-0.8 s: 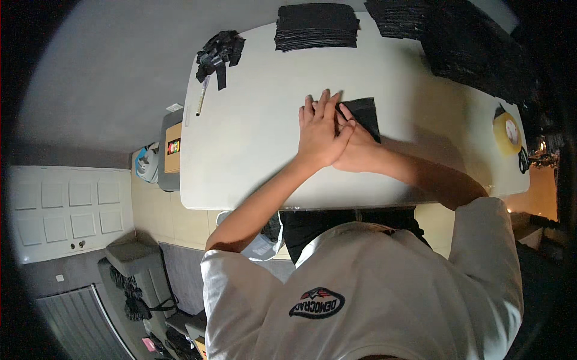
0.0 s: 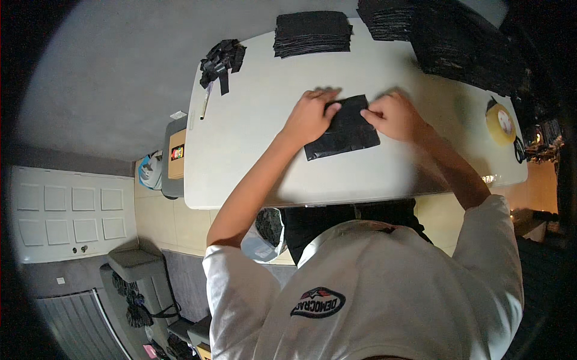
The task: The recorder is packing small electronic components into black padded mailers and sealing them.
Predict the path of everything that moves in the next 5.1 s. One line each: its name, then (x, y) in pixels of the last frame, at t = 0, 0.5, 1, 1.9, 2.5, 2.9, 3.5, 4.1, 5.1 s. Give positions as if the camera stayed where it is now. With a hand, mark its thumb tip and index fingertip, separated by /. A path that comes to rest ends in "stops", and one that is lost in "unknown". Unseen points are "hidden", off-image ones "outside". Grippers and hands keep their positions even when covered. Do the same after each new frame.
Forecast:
black padded mailer: (341, 128) (339, 105) (328, 108) (327, 146) (338, 149) (332, 139) (332, 145) stops
left hand: (335, 106)/(334, 91) (335, 93)/(331, 87) (309, 108)/(307, 103) (298, 127)/(290, 122) (312, 132)/(300, 129) (309, 121)/(298, 120) (308, 126)/(304, 118) (312, 138)/(314, 137) (346, 124)/(338, 101)
right hand: (363, 116)/(378, 121) (370, 125)/(378, 129) (349, 95)/(346, 87) (355, 117)/(357, 109) (352, 124)/(356, 119) (347, 118)/(353, 111) (352, 121)/(352, 116) (360, 126)/(345, 120) (327, 158)/(316, 132)

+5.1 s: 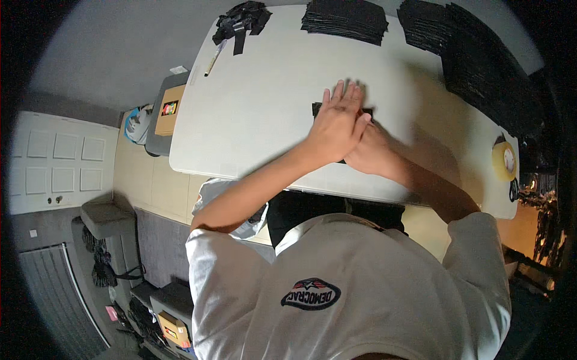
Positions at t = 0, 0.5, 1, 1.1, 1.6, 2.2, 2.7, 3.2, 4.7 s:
small piece of clear tape: hidden hidden hidden hidden hidden (238, 185) (221, 169) (341, 111) (340, 115)
left hand: (363, 116)/(361, 90) (353, 117)/(348, 90) (319, 136)/(320, 110) (322, 137)/(321, 112) (280, 144)/(281, 139) (226, 184)/(237, 182) (219, 165)/(220, 168) (331, 111)/(334, 113) (331, 115)/(322, 119)
right hand: (334, 145)/(328, 116) (335, 139)/(328, 108) (336, 136)/(337, 109) (348, 136)/(347, 115) (361, 133)/(351, 115) (363, 130)/(354, 116) (361, 133)/(350, 121) (358, 115)/(351, 112) (347, 116)/(352, 120)

